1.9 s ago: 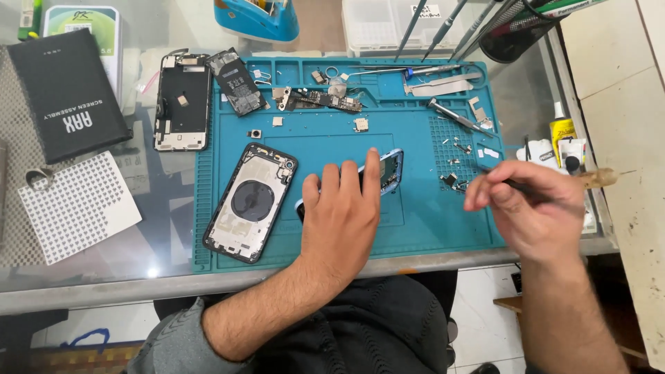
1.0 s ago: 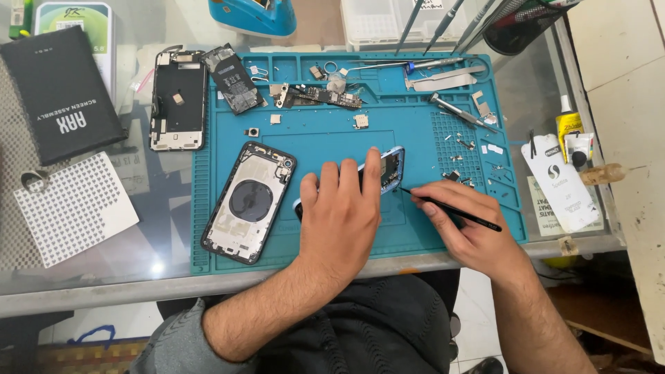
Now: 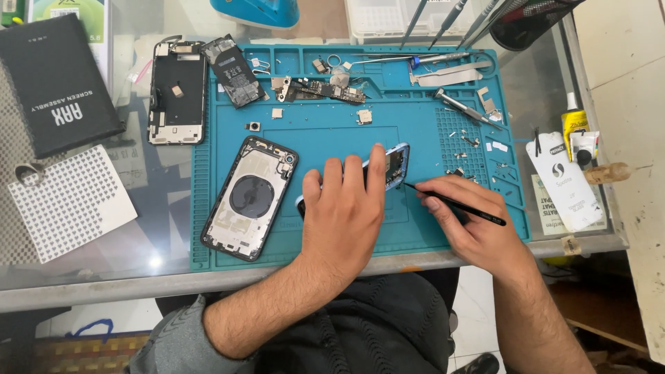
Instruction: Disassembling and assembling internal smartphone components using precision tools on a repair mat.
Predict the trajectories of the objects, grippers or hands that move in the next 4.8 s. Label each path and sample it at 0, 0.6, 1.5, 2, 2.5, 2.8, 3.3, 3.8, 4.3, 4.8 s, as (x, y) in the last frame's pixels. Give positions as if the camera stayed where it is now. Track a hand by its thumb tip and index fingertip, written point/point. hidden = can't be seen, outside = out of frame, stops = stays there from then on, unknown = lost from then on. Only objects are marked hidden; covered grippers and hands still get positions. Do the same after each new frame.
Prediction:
left hand: (359, 174)/(375, 150) (359, 171)/(375, 148) (361, 183)/(374, 143) (365, 185)/(372, 141) (364, 183)/(373, 140) (366, 186)/(374, 141) (366, 186)/(373, 141) (366, 185)/(373, 140) (365, 182)/(375, 142) (359, 182)/(379, 145)

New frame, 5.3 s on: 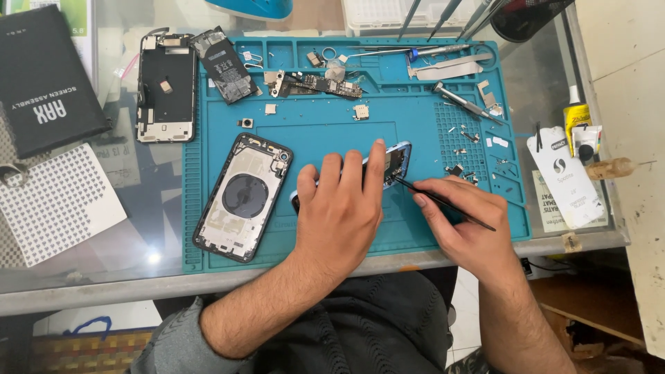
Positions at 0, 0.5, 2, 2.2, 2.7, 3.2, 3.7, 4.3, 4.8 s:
black tweezers: (446, 204) (447, 205) (450, 206) (451, 203) (448, 203) (450, 206) (453, 207) (442, 220) (436, 220)
right hand: (417, 196)/(415, 185) (419, 195)/(418, 186) (423, 198)/(417, 186) (423, 197)/(418, 184) (422, 198)/(416, 186) (424, 201)/(417, 189) (425, 200)/(420, 188) (415, 213)/(414, 202) (411, 215)/(408, 203)

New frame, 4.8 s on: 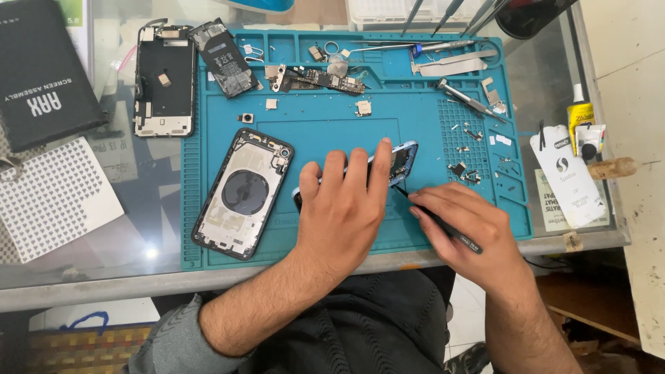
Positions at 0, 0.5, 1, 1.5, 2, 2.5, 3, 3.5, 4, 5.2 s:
light blue phone housing: (401, 163) (401, 163) (403, 163) (391, 167) (391, 166) (391, 166) (391, 166) (391, 168) (385, 169) (391, 168)
black tweezers: (439, 219) (440, 224) (439, 221) (436, 217) (433, 215) (433, 215) (442, 218) (510, 158) (449, 64) (458, 61)
blue-capped precision screwdriver: (443, 46) (443, 46) (443, 46) (443, 46) (443, 46) (443, 46) (443, 46) (443, 46) (443, 46) (488, 104)
left hand: (365, 162)/(382, 142) (361, 175)/(383, 143) (375, 159)/(385, 148) (366, 176)/(371, 147) (366, 170)/(369, 150) (363, 165)/(369, 150) (363, 165)/(370, 151) (374, 187)/(372, 145) (370, 191)/(367, 144) (371, 189)/(373, 147)
right hand: (414, 213)/(411, 202) (416, 215)/(415, 204) (413, 213)/(413, 202) (408, 209)/(407, 196) (406, 209)/(405, 197) (405, 210)/(407, 194) (414, 210)/(414, 196) (483, 148)/(488, 140) (489, 70)/(468, 59) (464, 125)/(541, 60)

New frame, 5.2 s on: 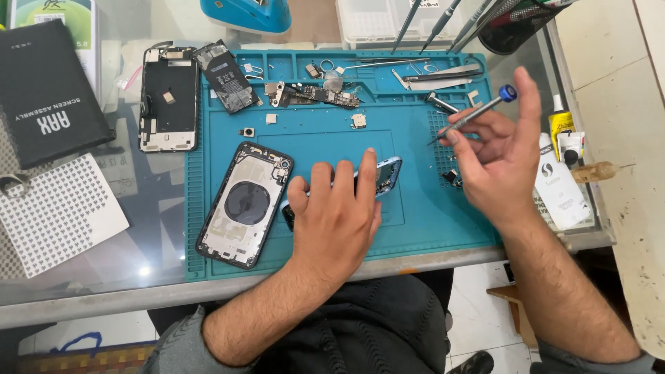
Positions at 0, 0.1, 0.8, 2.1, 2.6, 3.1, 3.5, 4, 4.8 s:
blue-capped precision screwdriver: (473, 115) (466, 122) (441, 136) (435, 129) (433, 129) (455, 131) (431, 176) (421, 175) (417, 174)
left hand: (367, 196)/(368, 156) (366, 196)/(368, 156) (366, 197)/(367, 156) (370, 197)/(367, 153) (370, 197)/(367, 153) (368, 195)/(367, 153) (369, 193)/(367, 155) (360, 185)/(368, 162) (358, 188)/(366, 162)
right hand: (452, 134)/(518, 74) (445, 141)/(503, 86) (424, 154)/(462, 105) (417, 146)/(455, 95) (415, 149)/(452, 96) (433, 147)/(488, 97) (414, 192)/(457, 153) (404, 190)/(439, 157) (409, 186)/(429, 153)

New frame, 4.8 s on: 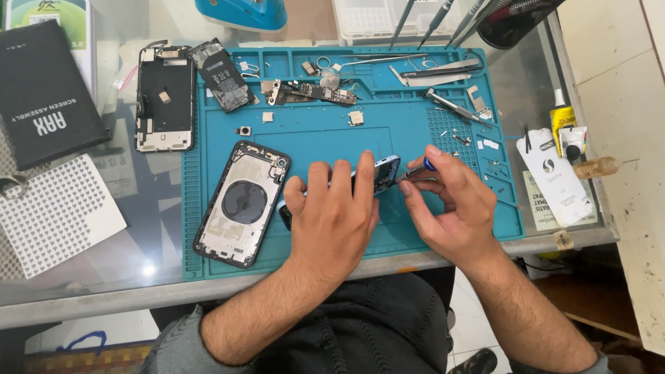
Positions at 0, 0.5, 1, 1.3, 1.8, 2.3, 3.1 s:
left hand: (355, 186)/(363, 160) (366, 198)/(365, 158) stops

